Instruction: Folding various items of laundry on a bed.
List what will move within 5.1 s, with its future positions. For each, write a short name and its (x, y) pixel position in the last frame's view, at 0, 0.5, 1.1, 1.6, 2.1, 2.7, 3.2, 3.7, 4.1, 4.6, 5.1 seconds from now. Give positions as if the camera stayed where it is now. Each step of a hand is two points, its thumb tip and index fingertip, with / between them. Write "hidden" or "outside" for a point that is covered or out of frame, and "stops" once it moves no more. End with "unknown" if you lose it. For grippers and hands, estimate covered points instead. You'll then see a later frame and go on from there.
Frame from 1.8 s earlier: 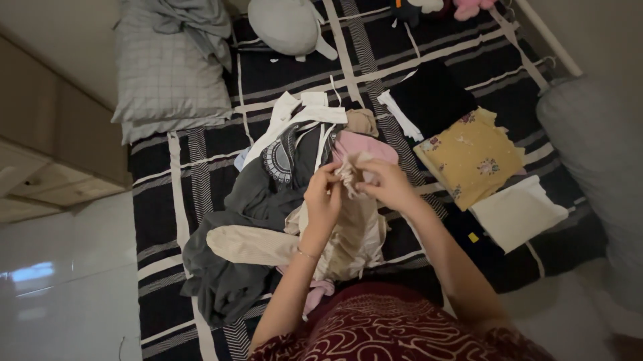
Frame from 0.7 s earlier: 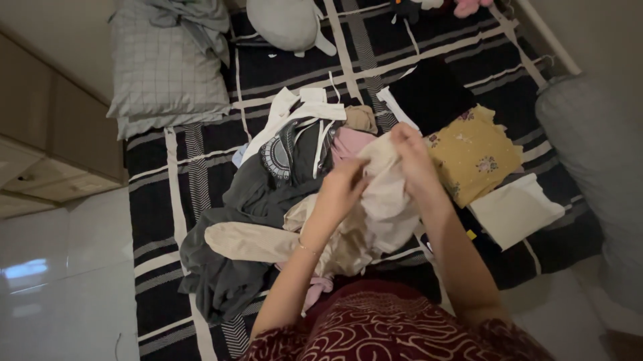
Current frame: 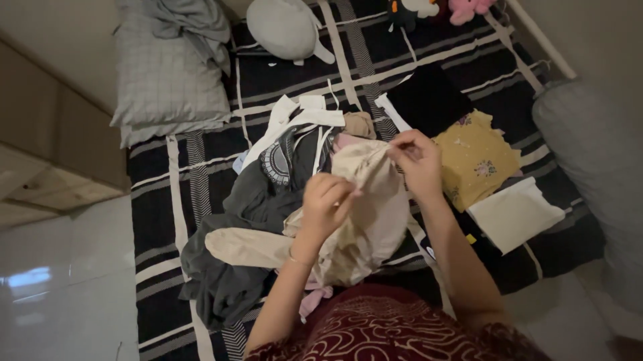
beige long-sleeved blouse: (357, 221) (353, 216) (347, 220) (345, 231) (345, 232) (353, 229) (323, 218) (319, 248) (338, 222) (345, 232) (341, 227)
left hand: (352, 192)/(348, 188) (339, 167)/(333, 160) (308, 157)/(308, 161) (331, 184)/(331, 176) (331, 192)/(332, 184) (341, 191)/(343, 185) (235, 170)/(227, 170) (309, 276)/(295, 253) (280, 240)/(273, 246) (335, 193)/(335, 189) (345, 222)/(347, 199)
right hand: (387, 152)/(393, 146) (409, 142)/(408, 137) (366, 164)/(365, 161) (360, 196)/(363, 192) (371, 187)/(371, 187) (390, 167)/(389, 169) (404, 159)/(405, 155) (357, 258)/(359, 243) (425, 182)/(423, 175) (382, 263)/(376, 244) (358, 186)/(358, 178)

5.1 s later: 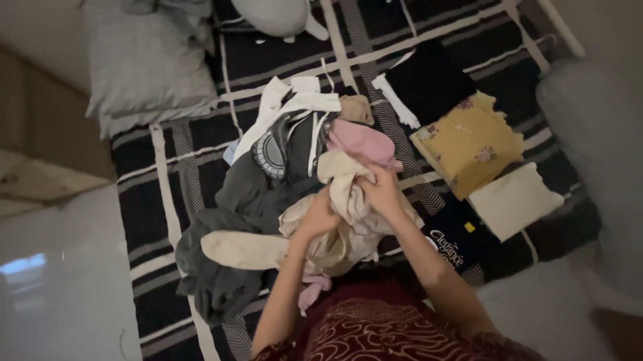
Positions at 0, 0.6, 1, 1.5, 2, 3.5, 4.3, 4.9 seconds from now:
beige long-sleeved blouse: (340, 219) (337, 221) (338, 217) (340, 217) (347, 208) (340, 176) (312, 167) (307, 164)
left hand: (344, 212)/(346, 188) (334, 185)/(346, 177) (344, 197)/(333, 159) (331, 191)/(328, 160) (334, 188)/(328, 169) (243, 198)/(245, 198) (296, 225)/(294, 200) (263, 195)/(265, 176)
right hand: (357, 176)/(357, 167) (365, 177)/(350, 176) (352, 195)/(351, 182) (363, 189)/(363, 182) (407, 163)/(404, 159) (548, 109)/(537, 97) (346, 185)/(344, 183) (350, 174)/(341, 181)

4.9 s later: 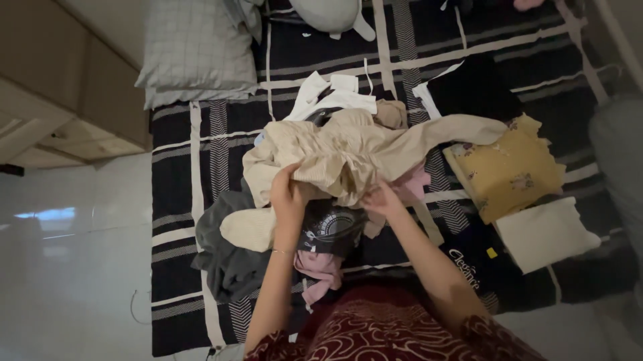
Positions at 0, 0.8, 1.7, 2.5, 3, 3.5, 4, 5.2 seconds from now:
beige long-sleeved blouse: (337, 158) (385, 165) (354, 146) (351, 167) (362, 177) (362, 178) (365, 164) (372, 173)
left hand: (292, 183)/(297, 164) (253, 105)/(251, 91) (333, 188)/(316, 180) (294, 207)/(282, 195) (282, 214)/(275, 213) (278, 232)/(278, 215) (238, 195)/(237, 195) (199, 192)/(195, 186)
right hand: (377, 175)/(366, 181) (604, 74)/(613, 65) (396, 188)/(396, 178) (437, 203)/(446, 200) (494, 208)/(492, 208) (476, 216)/(480, 207) (524, 188)/(523, 191) (603, 183)/(621, 176)

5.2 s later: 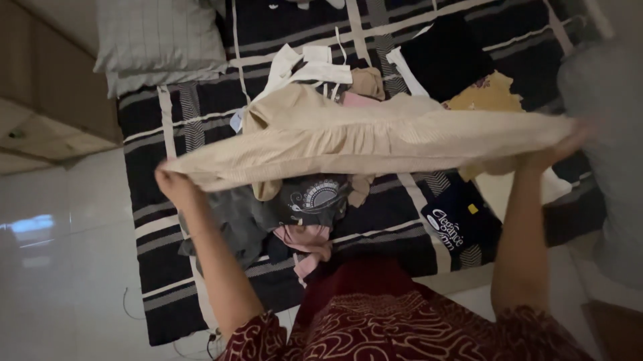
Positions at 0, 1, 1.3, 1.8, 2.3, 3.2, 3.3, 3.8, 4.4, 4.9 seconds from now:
beige long-sleeved blouse: (347, 135) (343, 138) (338, 141) (342, 150) (333, 170) (321, 192) (321, 197) (329, 208) (335, 203) (438, 154)
left hand: (173, 167)/(168, 162) (296, 164)/(291, 140) (263, 167)/(260, 156) (281, 190)/(269, 180) (274, 245)/(279, 227) (254, 229)/(246, 229) (252, 185)/(246, 185) (301, 154)/(300, 148) (274, 137)/(272, 132) (413, 113)/(407, 105)
right hand: (564, 128)/(581, 120) (390, 147)/(385, 135) (401, 119)/(392, 103) (415, 100)/(410, 81) (352, 139)/(355, 120) (382, 144)/(382, 136) (370, 140)/(369, 134) (369, 154)/(361, 143) (394, 143)/(397, 133) (642, 86)/(632, 79)

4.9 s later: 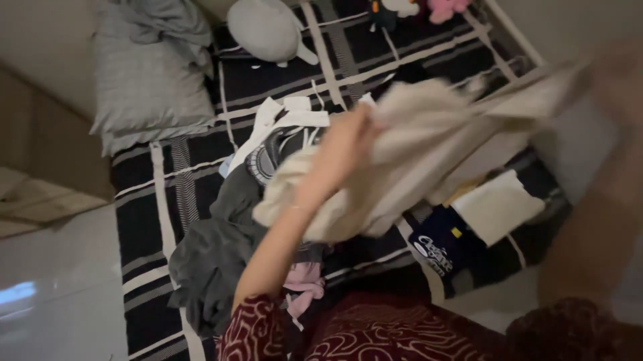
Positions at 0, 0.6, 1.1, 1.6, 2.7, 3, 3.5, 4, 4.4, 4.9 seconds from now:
beige long-sleeved blouse: (402, 160) (452, 127) (323, 172) (313, 192) (331, 210) (339, 206) (338, 202) (336, 208) (337, 204) (332, 201)
left hand: (374, 126)/(368, 120) (365, 178)/(359, 177) (256, 247)/(259, 248) (275, 253)/(279, 258) (256, 248)/(244, 260) (290, 213)/(284, 203) (298, 201)/(282, 189) (302, 228)/(286, 213) (279, 260)/(257, 261) (262, 258)/(268, 267)
right hand: (547, 91)/(540, 87) (356, 43)/(355, 40) (274, 204)/(256, 193) (390, 208)/(394, 205) (416, 204)/(419, 201) (387, 176)/(390, 174) (412, 154)/(414, 155) (426, 218)/(429, 218) (421, 254)/(421, 255) (428, 219)/(427, 217)

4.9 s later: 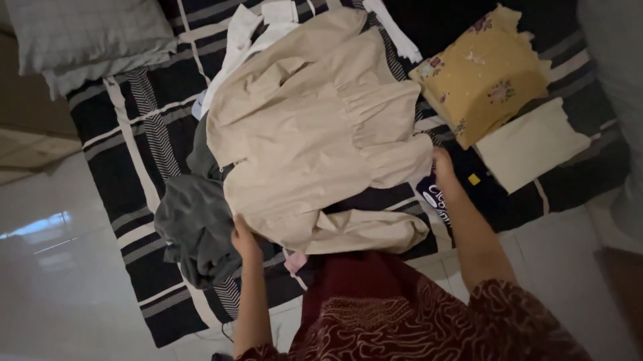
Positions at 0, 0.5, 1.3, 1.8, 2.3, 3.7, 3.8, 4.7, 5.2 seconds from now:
beige long-sleeved blouse: (313, 138) (317, 137) (311, 122) (313, 124) (322, 119) (316, 124) (316, 124) (313, 124) (308, 124)
left hand: (237, 214)/(247, 219) (256, 210)/(262, 209) (246, 181)/(219, 173) (250, 200)/(251, 200) (250, 174)/(259, 175) (225, 152)/(206, 144) (258, 182)/(226, 171) (246, 193)/(239, 200) (239, 199)/(237, 208)
right hand: (429, 151)/(428, 147) (441, 147)/(438, 147) (452, 110)/(447, 113) (437, 159)/(434, 160) (452, 120)/(447, 114) (427, 124)/(420, 121) (420, 136)/(415, 132) (429, 118)/(424, 116) (427, 142)/(419, 139)

